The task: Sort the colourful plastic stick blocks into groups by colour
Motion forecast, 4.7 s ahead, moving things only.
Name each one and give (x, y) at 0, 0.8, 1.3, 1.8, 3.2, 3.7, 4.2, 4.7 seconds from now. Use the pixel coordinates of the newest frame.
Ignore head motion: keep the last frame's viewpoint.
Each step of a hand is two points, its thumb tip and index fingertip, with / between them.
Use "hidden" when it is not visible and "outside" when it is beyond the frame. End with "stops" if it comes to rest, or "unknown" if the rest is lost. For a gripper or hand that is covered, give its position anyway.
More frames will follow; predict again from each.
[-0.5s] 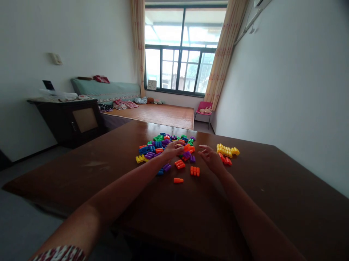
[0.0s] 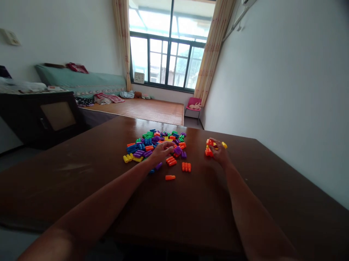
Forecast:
orange stick block: (210, 143) (216, 154) stops
orange stick block: (177, 154) (177, 154) (177, 154) hidden (179, 156) (223, 157) stops
left hand: (176, 148)/(176, 147) (169, 146)/(171, 144) (170, 154)/(172, 156) (182, 157)/(185, 154) (179, 152)/(179, 148) (178, 150)/(178, 148) (176, 145)/(179, 143) (183, 147)/(185, 146)
right hand: (209, 146)/(209, 140) (217, 155)/(219, 149) (222, 147)/(224, 145) (204, 150)/(201, 146) (182, 159)/(180, 151) (223, 158)/(226, 157) (231, 150)/(232, 148) (222, 147)/(220, 143)

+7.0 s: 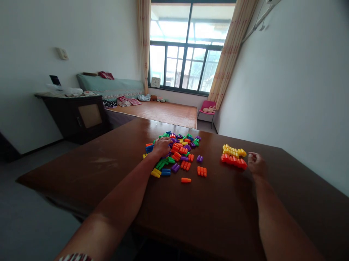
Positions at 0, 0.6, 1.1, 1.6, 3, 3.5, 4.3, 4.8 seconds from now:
orange stick block: hidden (183, 144) (200, 151) (250, 166) hidden hidden hidden hidden
orange three-stick block: hidden hidden hidden hidden hidden hidden (175, 150) (173, 142)
left hand: (170, 147)/(174, 143) (182, 147)/(185, 145) (195, 155)/(196, 152) (191, 149)/(191, 148) (170, 145)/(174, 141) (179, 151)/(178, 145) (174, 153)/(177, 148) (175, 145)/(175, 140)
right hand: (250, 155)/(249, 154) (234, 149)/(232, 146) (201, 156)/(202, 147) (248, 168)/(250, 165) (243, 155)/(239, 149) (238, 155)/(233, 149) (233, 156)/(227, 151) (233, 155)/(227, 150)

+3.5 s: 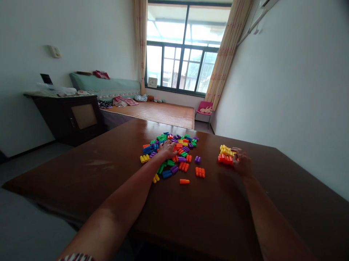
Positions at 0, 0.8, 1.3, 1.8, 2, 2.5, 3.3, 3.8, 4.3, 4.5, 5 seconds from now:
orange three-stick block: hidden (173, 151) (171, 143) (199, 151) (219, 145) (250, 162) (249, 167) stops
orange three-stick block: (200, 172) (200, 172) (200, 172) (200, 172) (200, 172) (200, 172) (200, 172) (200, 172) (202, 169) (206, 166) (208, 170)
left hand: (177, 152)/(176, 146) (172, 155)/(175, 149) (173, 146)/(173, 141) (196, 155)/(193, 152) (195, 152)/(193, 150) (189, 148)/(188, 147) (179, 142)/(178, 141) (176, 155)/(179, 154) (175, 154)/(175, 148) (175, 154)/(175, 148) (173, 150)/(174, 145)
right hand: (235, 155)/(230, 150) (231, 156)/(225, 152) (230, 155)/(225, 151) (197, 157)/(196, 147) (218, 151)/(219, 143) (247, 162)/(246, 159) (246, 162)/(247, 157) (226, 154)/(223, 150) (201, 175)/(197, 167) (202, 170)/(204, 165) (212, 172)/(206, 167)

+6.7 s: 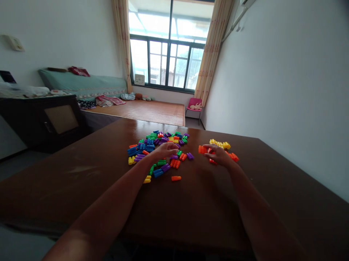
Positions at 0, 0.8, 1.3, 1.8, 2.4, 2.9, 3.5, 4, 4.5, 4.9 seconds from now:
orange three-stick block: (202, 150) (220, 155) hidden hidden hidden hidden hidden hidden hidden hidden
orange two-stick block: (163, 157) (163, 157) (162, 157) (173, 151) (219, 145) (222, 160) (218, 160) stops
orange three-stick block: (176, 165) (176, 165) (176, 165) (176, 165) (176, 165) (176, 165) (175, 164) (181, 156) (220, 154) (227, 161)
left hand: (180, 152)/(179, 150) (174, 148)/(173, 147) (166, 155)/(167, 152) (174, 149)/(173, 149) (180, 153)/(180, 151) (177, 151)/(176, 151) (175, 170)/(178, 163) (180, 159)/(179, 156) stops
right hand: (205, 155)/(203, 148) (219, 161)/(222, 160) (216, 157)/(220, 157) (194, 154)/(193, 149) (214, 147)/(215, 142) (223, 163)/(223, 160) (217, 154)/(219, 155) (191, 160)/(189, 150) (217, 159)/(216, 153) (228, 165)/(227, 161)

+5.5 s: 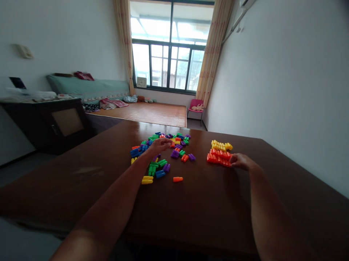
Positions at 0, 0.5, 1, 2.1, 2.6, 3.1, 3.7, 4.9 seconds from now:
orange stick block: (172, 146) (172, 145) (170, 148) (231, 162) (230, 163) stops
left hand: (172, 145)/(172, 143) (173, 147)/(174, 145) (170, 153)/(172, 145) (164, 144)/(167, 143) (142, 139)/(144, 137) (149, 149)/(148, 146) (166, 157)/(168, 156) (160, 153)/(162, 153)
right hand: (233, 166)/(232, 164) (213, 156)/(214, 156) (208, 155)/(208, 156) (225, 158)/(229, 161) (227, 157)/(231, 165) unknown

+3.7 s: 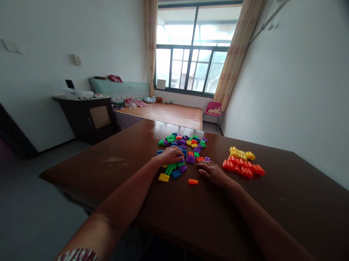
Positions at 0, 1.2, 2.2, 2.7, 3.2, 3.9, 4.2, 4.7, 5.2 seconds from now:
purple stick block: (191, 159) (192, 159) (231, 177) (228, 178) (229, 179) (226, 179) (224, 179) (204, 169) (220, 176)
left hand: (182, 157)/(184, 156) (177, 153)/(179, 154) (156, 140)/(158, 140) (153, 145)/(155, 144) (153, 146)/(156, 146) stops
right hand: (201, 170)/(198, 167) (191, 163)/(190, 155) (231, 178)/(230, 173) (229, 183)/(227, 173) (233, 168)/(232, 170) (204, 172)/(203, 169) (220, 182)/(216, 177) (203, 173)/(201, 167) (218, 180)/(218, 173)

